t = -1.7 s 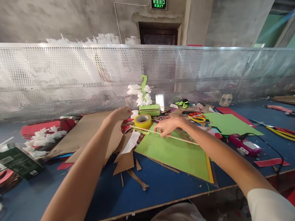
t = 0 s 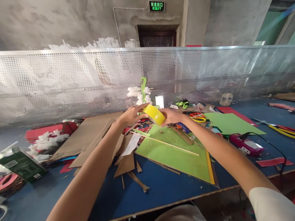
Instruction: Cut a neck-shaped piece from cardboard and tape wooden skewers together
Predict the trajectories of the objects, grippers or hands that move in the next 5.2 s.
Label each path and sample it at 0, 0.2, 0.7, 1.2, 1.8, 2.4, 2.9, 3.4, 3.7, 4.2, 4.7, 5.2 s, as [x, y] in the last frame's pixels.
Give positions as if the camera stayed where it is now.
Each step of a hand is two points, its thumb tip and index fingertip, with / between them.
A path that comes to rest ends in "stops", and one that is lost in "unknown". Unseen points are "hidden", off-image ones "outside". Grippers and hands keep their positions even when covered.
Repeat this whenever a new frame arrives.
yellow tape roll: [154, 115] [153, 119] [151, 124] [150, 122] [153, 119] [154, 111] [154, 109] [149, 121] [150, 122] stops
left hand: [148, 115]/[150, 104] [148, 120]/[153, 110] [151, 128]/[153, 119] unknown
right hand: [160, 129]/[153, 118] [161, 133]/[154, 124] [158, 128]/[151, 123] [157, 124]/[157, 121] [159, 115]/[156, 114] [156, 108]/[152, 98] [157, 105]/[154, 98] [152, 120]/[152, 117] [144, 122]/[149, 121] stops

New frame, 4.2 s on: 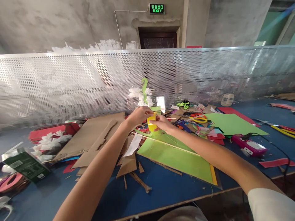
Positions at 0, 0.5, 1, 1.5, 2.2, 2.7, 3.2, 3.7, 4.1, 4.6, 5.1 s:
left hand: [152, 115]/[154, 115] [152, 115]/[152, 116] [151, 116]/[152, 117] [152, 116]/[152, 117] [153, 115]/[153, 116] [152, 115]/[153, 117] [150, 115]/[150, 117] [148, 114]/[150, 116] [147, 115]/[152, 114] [148, 115]/[150, 117] [146, 115]/[147, 116]

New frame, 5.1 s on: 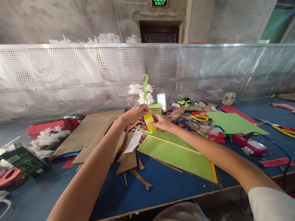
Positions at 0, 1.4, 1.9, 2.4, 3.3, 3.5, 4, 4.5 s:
yellow tape roll: [150, 122] [143, 121] [141, 121] [142, 121] [147, 120] [144, 119] [145, 118] [144, 120]
left hand: [146, 112]/[148, 113] [136, 99]/[137, 103] [139, 95]/[140, 98] [140, 94]/[140, 97] [136, 95]/[137, 98] [139, 96]/[140, 99] [141, 94]/[141, 96] [140, 93]/[141, 95]
right hand: [147, 125]/[148, 119] [140, 119]/[143, 111] [139, 120]/[143, 110] [139, 125]/[142, 110] [144, 121]/[143, 110] [140, 117]/[142, 108] [141, 115]/[145, 107] [184, 109]/[183, 108]

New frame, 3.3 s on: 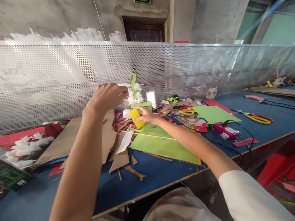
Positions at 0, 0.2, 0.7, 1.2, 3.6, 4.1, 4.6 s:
right hand: [134, 120]/[132, 108] [130, 116]/[131, 107] [131, 114]/[135, 106] [171, 105]/[171, 104] [168, 124]/[171, 119] [181, 110]/[180, 107] [183, 114]/[178, 109]

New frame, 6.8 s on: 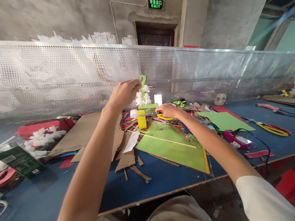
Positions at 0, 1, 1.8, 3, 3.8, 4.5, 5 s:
long wooden skewer: [161, 139] [161, 139] [161, 139] [161, 139] [141, 119] [115, 134] [117, 134]
yellow and red handled scissors: [159, 115] [195, 117] stops
left hand: [138, 87]/[141, 88] [139, 115]/[135, 119] [142, 110]/[139, 115] [158, 125]/[159, 126] [172, 125]/[178, 123] [153, 128]/[156, 124] [155, 128]/[159, 124]
right hand: [158, 118]/[157, 114] [155, 121]/[154, 109] [136, 115]/[136, 116] [176, 113]/[173, 112] [190, 100]/[186, 94] [169, 122]/[167, 107] [165, 124]/[164, 110]

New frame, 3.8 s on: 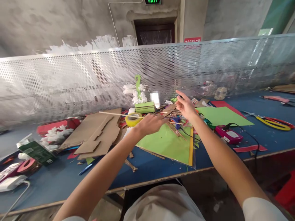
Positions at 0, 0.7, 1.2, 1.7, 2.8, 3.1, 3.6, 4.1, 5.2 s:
long wooden skewer: [131, 117] [110, 131] [112, 131] [113, 131] [110, 129] [109, 128] [112, 126] [108, 128] [112, 130]
left hand: [160, 122]/[168, 119] [144, 125]/[149, 121] [146, 125]/[151, 122] [147, 125]/[152, 121] [152, 123]/[150, 120] [151, 122]/[155, 121] [152, 121]/[153, 121] [148, 104]/[147, 106] [151, 107]/[151, 111]
right hand: [176, 97]/[175, 91] [157, 119]/[157, 105] [154, 121]/[154, 108] [153, 121]/[154, 109] [151, 120]/[153, 109] [152, 120]/[154, 110] [153, 117]/[157, 118] [161, 104]/[170, 112] [151, 116]/[151, 112]

